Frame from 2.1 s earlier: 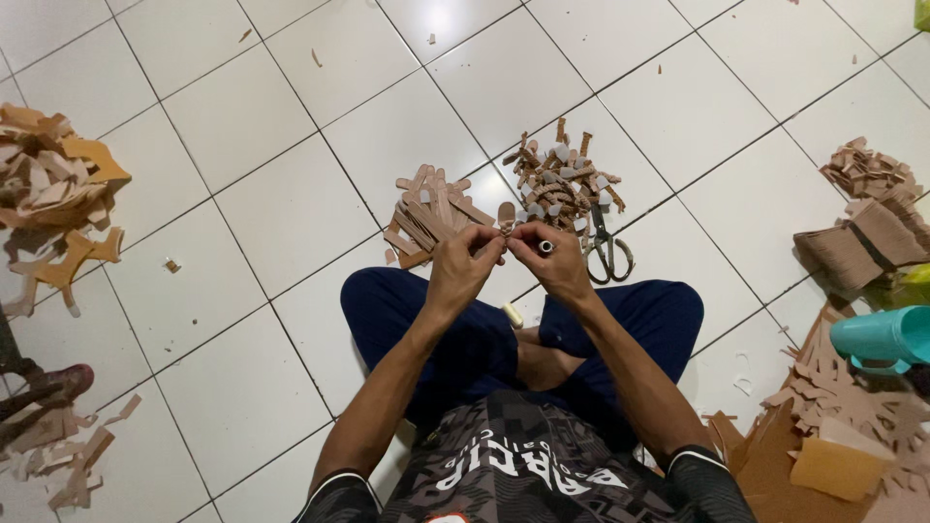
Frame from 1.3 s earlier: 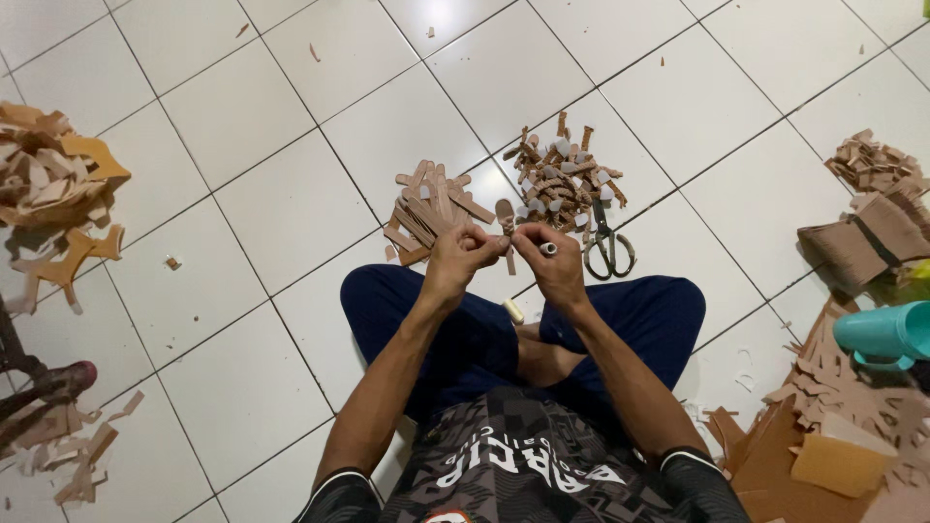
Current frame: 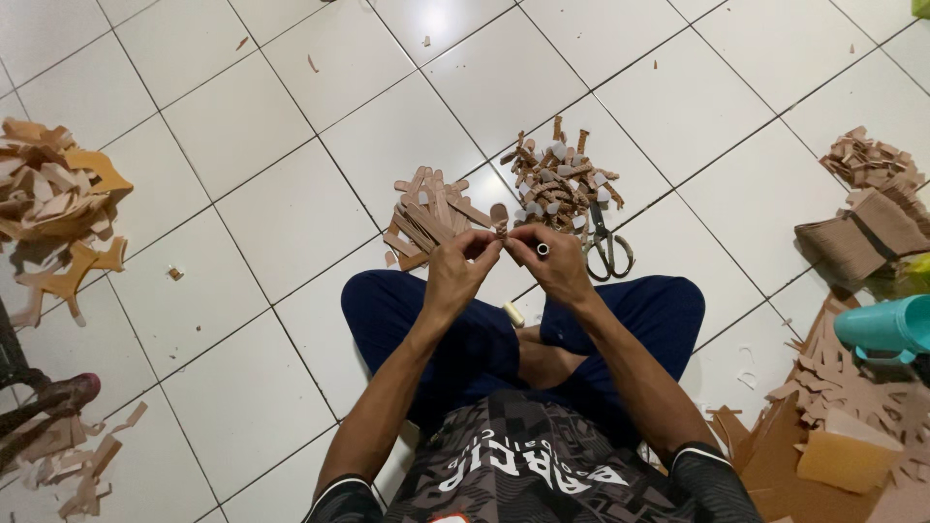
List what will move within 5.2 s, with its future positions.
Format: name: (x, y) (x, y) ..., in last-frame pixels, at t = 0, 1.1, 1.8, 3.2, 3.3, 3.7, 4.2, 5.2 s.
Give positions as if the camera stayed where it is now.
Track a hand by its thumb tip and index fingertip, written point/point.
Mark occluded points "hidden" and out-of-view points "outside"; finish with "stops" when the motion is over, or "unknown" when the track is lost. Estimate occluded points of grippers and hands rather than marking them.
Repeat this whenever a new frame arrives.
right hand: (510, 244)/(509, 237) (514, 224)/(507, 233) (507, 237)/(506, 233) (520, 236)/(517, 236) (519, 235)/(515, 235) (515, 238)/(514, 231) (520, 239)/(519, 229) (522, 234)/(518, 231)

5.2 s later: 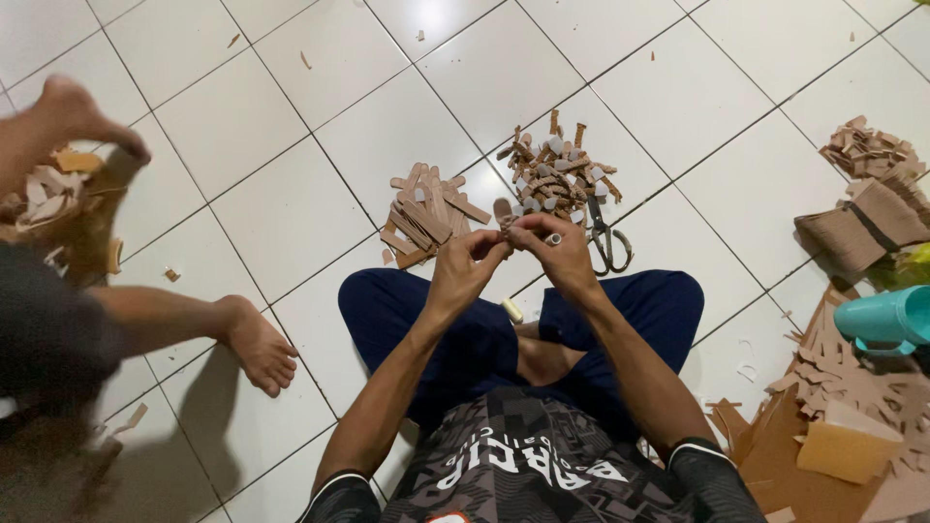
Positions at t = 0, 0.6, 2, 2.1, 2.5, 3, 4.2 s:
right hand: (519, 231)/(515, 227) (512, 242)/(513, 234) (517, 238)/(516, 231) (516, 239)/(514, 231) (518, 239)/(516, 232) (510, 233)/(507, 231) (517, 248)/(516, 252)

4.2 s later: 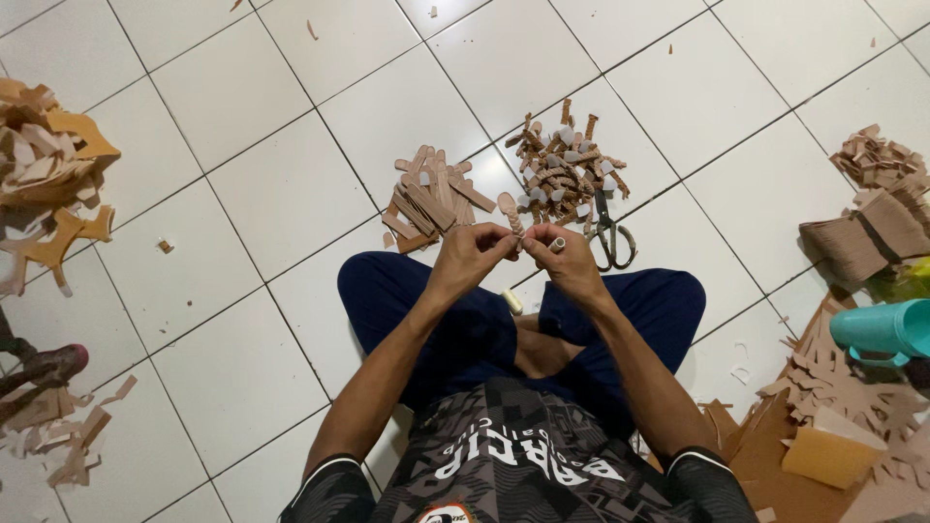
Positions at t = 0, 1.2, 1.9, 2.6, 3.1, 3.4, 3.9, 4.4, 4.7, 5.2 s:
braided tan sandal strap: (513, 218) (504, 205) (514, 206) (498, 207) (520, 238) (512, 246) (524, 263) (518, 258) (490, 243) (523, 233)
small white glue tube: (557, 244) (560, 241) (555, 235) (557, 235) (559, 255) (553, 263) (601, 205) (560, 225) (579, 225) (565, 238)
left hand: (513, 239)/(514, 238) (514, 239)/(512, 219) (510, 236)/(505, 227) (517, 224)/(505, 224) (514, 245)/(516, 237) (511, 251)/(511, 252) (536, 267)/(541, 263) (524, 261)/(526, 255) (500, 246)/(503, 237) (525, 240)/(525, 231)
right hand: (523, 239)/(521, 243) (524, 232)/(522, 229) (521, 227)/(516, 235) (526, 217)/(518, 215) (528, 240)/(536, 227) (524, 247)/(529, 237) (574, 186)/(556, 199) (529, 221)/(530, 212) (546, 217)/(549, 210) (540, 247)/(538, 233)

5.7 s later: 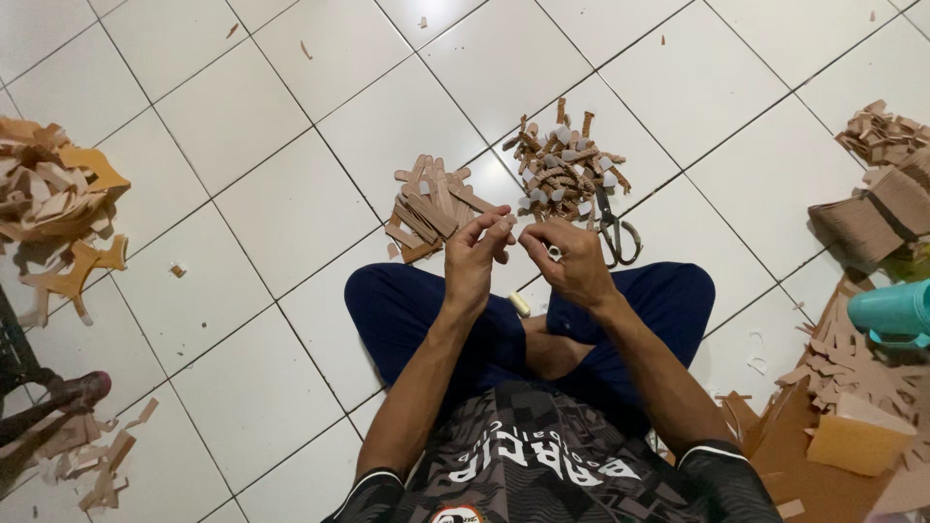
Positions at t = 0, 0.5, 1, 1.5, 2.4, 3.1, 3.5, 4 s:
braided tan sandal strap: (503, 222) (502, 223) (502, 222) (506, 226) (533, 268) (537, 347) (503, 236) (512, 245)
small white glue tube: (554, 251) (567, 262) (575, 269) (579, 272) (561, 242) (536, 257) (546, 261) hidden
left hand: (504, 224)/(513, 223) (501, 220)/(510, 216) (500, 219)/(509, 213) (512, 226)/(515, 223) (526, 271)/(525, 259) (532, 345)/(552, 307) (508, 239)/(472, 195) (514, 261)/(508, 211)
right hand: (524, 239)/(525, 232) (537, 246)/(538, 242) (546, 254)/(546, 250) (548, 259)/(550, 251) (534, 249)/(534, 242) (508, 250)/(528, 273) (533, 259)/(537, 254) (523, 260)/(521, 237)

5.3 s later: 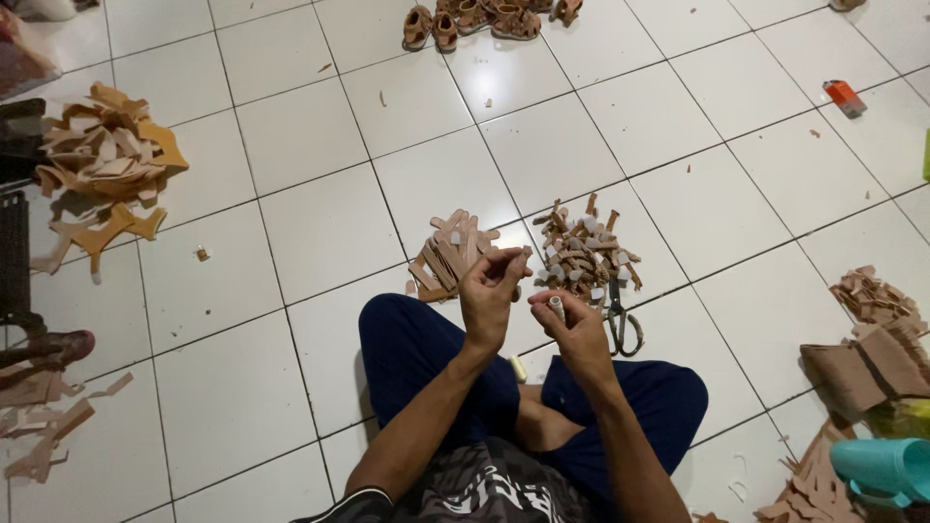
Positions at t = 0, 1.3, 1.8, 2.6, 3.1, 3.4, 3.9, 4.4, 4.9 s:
braided tan sandal strap: (520, 257) (538, 276) hidden hidden hidden hidden hidden hidden hidden
small white glue tube: (557, 305) (578, 296) (569, 322) (570, 313) (558, 323) (555, 324) hidden hidden hidden
flat slit tan sandal strap: hidden hidden hidden hidden hidden hidden (485, 308) (508, 345) (525, 345)
left hand: (521, 260)/(522, 254) (530, 282)/(522, 277) (507, 270)/(498, 259) (453, 248)/(429, 234) (463, 243)/(443, 218) (462, 227)/(445, 215) (504, 277)/(503, 260) (537, 328)/(539, 308) (552, 319)/(549, 316)
right hand: (537, 308)/(533, 303) (557, 289)/(559, 264) (547, 318)/(537, 316) (570, 289)/(563, 299) (543, 299)/(554, 312) (540, 299)/(552, 304) (528, 302)/(528, 325) (513, 308)/(508, 316) (533, 295)/(528, 321)

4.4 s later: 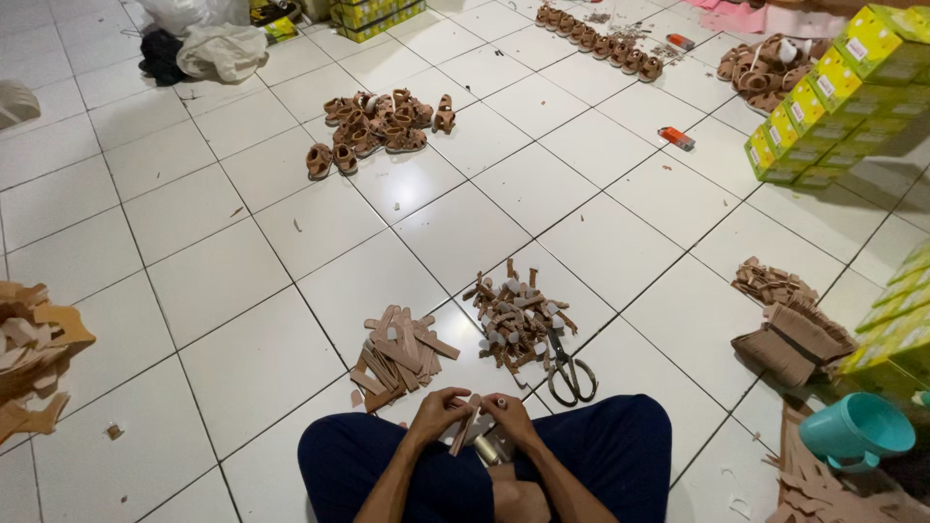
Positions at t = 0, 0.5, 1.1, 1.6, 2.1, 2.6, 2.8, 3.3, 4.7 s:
small white glue tube: hidden hidden (527, 376) (519, 395) (523, 392) (523, 395) (523, 397) (524, 398) (513, 402)
flat slit tan sandal strap: (466, 426) (482, 420) (484, 392) (483, 404) (484, 408) (485, 413) (484, 414) (484, 415) (474, 419)
left hand: (489, 398)/(487, 378) (500, 385)/(497, 383) (482, 380)/(478, 376) (469, 389)/(479, 391) (476, 396)/(477, 394) (473, 401)/(478, 399) stops
right hand: (460, 385)/(460, 396) (475, 366)/(479, 394) (494, 376)/(492, 373) (488, 387)/(489, 381) (490, 392)/(489, 393) (491, 398)/(490, 395) (491, 400)/(488, 398) (491, 401)/(489, 398) (484, 405)/(482, 398)

